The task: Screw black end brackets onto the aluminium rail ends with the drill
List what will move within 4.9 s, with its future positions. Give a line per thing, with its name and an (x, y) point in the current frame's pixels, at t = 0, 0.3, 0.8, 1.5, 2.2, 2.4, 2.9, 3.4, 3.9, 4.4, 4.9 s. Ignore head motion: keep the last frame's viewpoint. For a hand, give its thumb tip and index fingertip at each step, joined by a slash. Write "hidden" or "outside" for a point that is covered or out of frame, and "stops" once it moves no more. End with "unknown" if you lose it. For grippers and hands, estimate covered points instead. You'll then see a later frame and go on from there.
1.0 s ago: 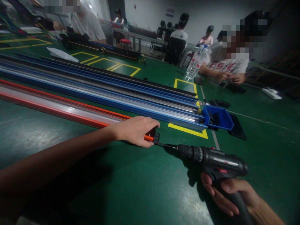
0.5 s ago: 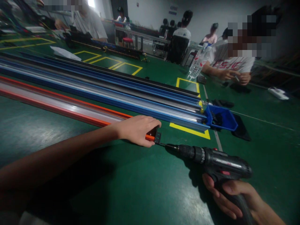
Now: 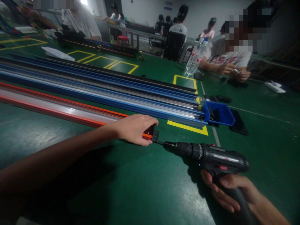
black cordless drill: (219, 160) (220, 161) (220, 161) (219, 160) (219, 160) (212, 164) (220, 169) (228, 171) (223, 163) (219, 165) (218, 165)
small black screw: (157, 142) (157, 142) (157, 142) (157, 142) (157, 142) (146, 153) (149, 155) (148, 154) (146, 142) (146, 148) (146, 150)
left hand: (150, 141)/(156, 129) (150, 141)/(156, 129) (150, 140)/(156, 128) (150, 141)/(156, 129) (150, 141)/(155, 130) (150, 141)/(156, 129) (145, 146)/(161, 135) (147, 161)/(154, 149) (141, 147)/(144, 151) (144, 149)/(142, 152) (144, 151)/(144, 154)
right hand: (222, 182)/(211, 182) (222, 181)/(210, 181) (222, 181)/(211, 182) (221, 182)/(210, 182) (220, 182)/(208, 181) (218, 188)/(206, 191) (227, 196)/(211, 195) (237, 205)/(217, 202) (231, 193)/(210, 186) (227, 194)/(208, 191) (226, 193)/(208, 191)

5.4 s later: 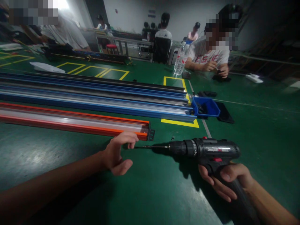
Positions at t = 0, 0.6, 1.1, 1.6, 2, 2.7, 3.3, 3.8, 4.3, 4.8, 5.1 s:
black cordless drill: (214, 153) (223, 147) (217, 148) (213, 146) (213, 146) (211, 145) (209, 144) stops
orange aluminium rail with black end bracket: (67, 121) (67, 121) (77, 121) (75, 121) (77, 122) (76, 122) (78, 122) (77, 123) (77, 122) (78, 122) (75, 122)
small black screw: (146, 147) (155, 136) (153, 142) (154, 140) stops
left hand: (130, 158)/(136, 140) (148, 144)/(158, 124) (148, 139)/(155, 127) (148, 140)/(153, 127) (147, 140)/(154, 127) (146, 139)/(154, 127) stops
right hand: (222, 177)/(208, 178) (233, 171)/(214, 169) (226, 170)/(210, 169) (221, 167)/(206, 169) (220, 167)/(206, 168) (220, 167)/(205, 166) (218, 165)/(203, 163) (210, 158)/(203, 166) stops

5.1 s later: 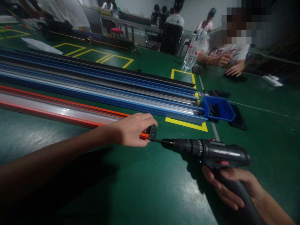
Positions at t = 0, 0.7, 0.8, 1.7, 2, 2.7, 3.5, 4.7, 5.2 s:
orange aluminium rail with black end bracket: (68, 112) (65, 112) (64, 112) (61, 112) (62, 111) (62, 112) (62, 112) (57, 112) (55, 112)
right hand: (222, 172)/(214, 180) (222, 172)/(214, 179) (221, 172)/(213, 179) (221, 176)/(208, 178) (221, 174)/(212, 180) stops

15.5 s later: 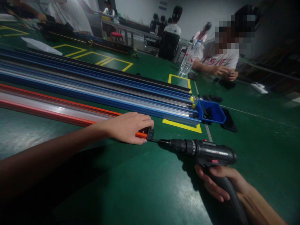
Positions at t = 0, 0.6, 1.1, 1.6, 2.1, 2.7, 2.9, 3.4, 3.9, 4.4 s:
orange aluminium rail with black end bracket: (66, 111) (67, 111) (66, 111) (65, 111) (64, 111) (66, 111) (65, 111) (68, 112) (70, 112) (73, 112)
left hand: (146, 140)/(148, 133) (146, 140)/(148, 133) (146, 140)/(149, 133) (146, 140)/(148, 133) (146, 140)/(148, 133) (146, 140)/(148, 133) (146, 140)/(148, 133) (151, 135)/(149, 133) stops

